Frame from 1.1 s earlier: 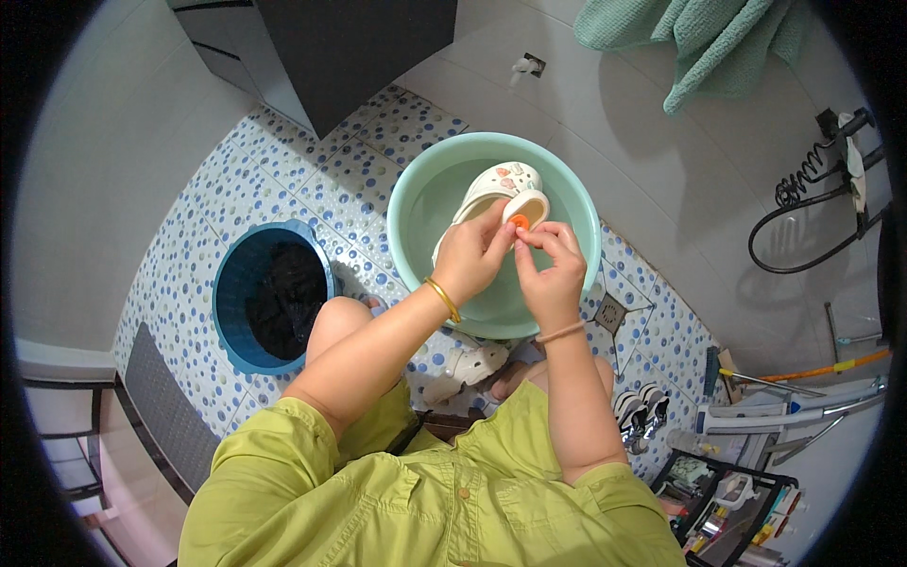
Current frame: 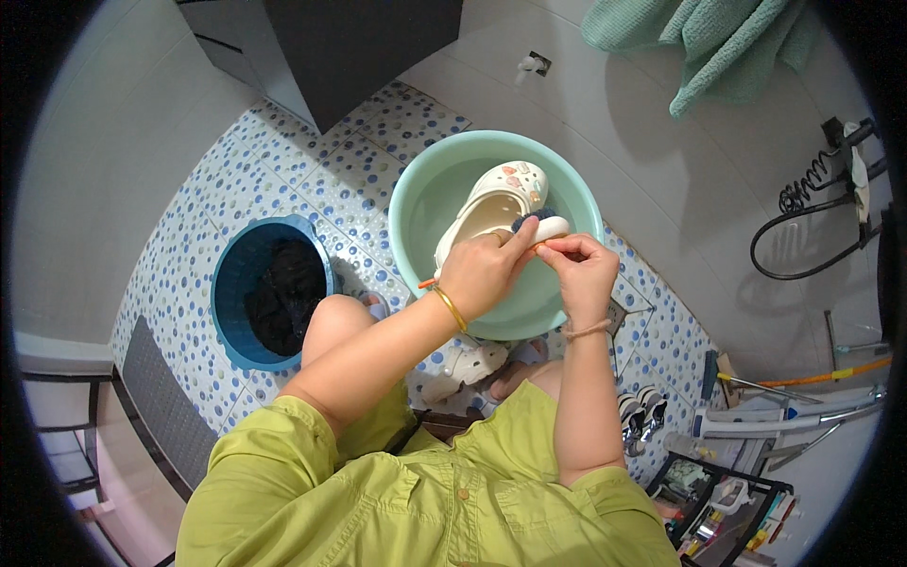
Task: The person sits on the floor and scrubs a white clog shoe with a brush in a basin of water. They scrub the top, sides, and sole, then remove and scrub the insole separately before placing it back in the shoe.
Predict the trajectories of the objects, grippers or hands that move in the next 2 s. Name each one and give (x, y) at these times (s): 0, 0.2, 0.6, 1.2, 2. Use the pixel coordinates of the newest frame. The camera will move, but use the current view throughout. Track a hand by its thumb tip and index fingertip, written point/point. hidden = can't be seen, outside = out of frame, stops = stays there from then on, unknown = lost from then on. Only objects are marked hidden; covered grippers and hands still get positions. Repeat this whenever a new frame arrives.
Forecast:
white shoe brush with dark bristles: (543, 230) (548, 227) (545, 219) (539, 218) (629, 349)
left hand: (527, 252)/(535, 219) (530, 249)/(539, 214) (526, 241)/(526, 207) (522, 233)/(519, 204) (652, 301)/(649, 344)
right hand: (540, 248)/(553, 239) (546, 239)/(568, 215) (539, 233)/(562, 203) (537, 231)/(560, 197) (663, 350)/(653, 343)

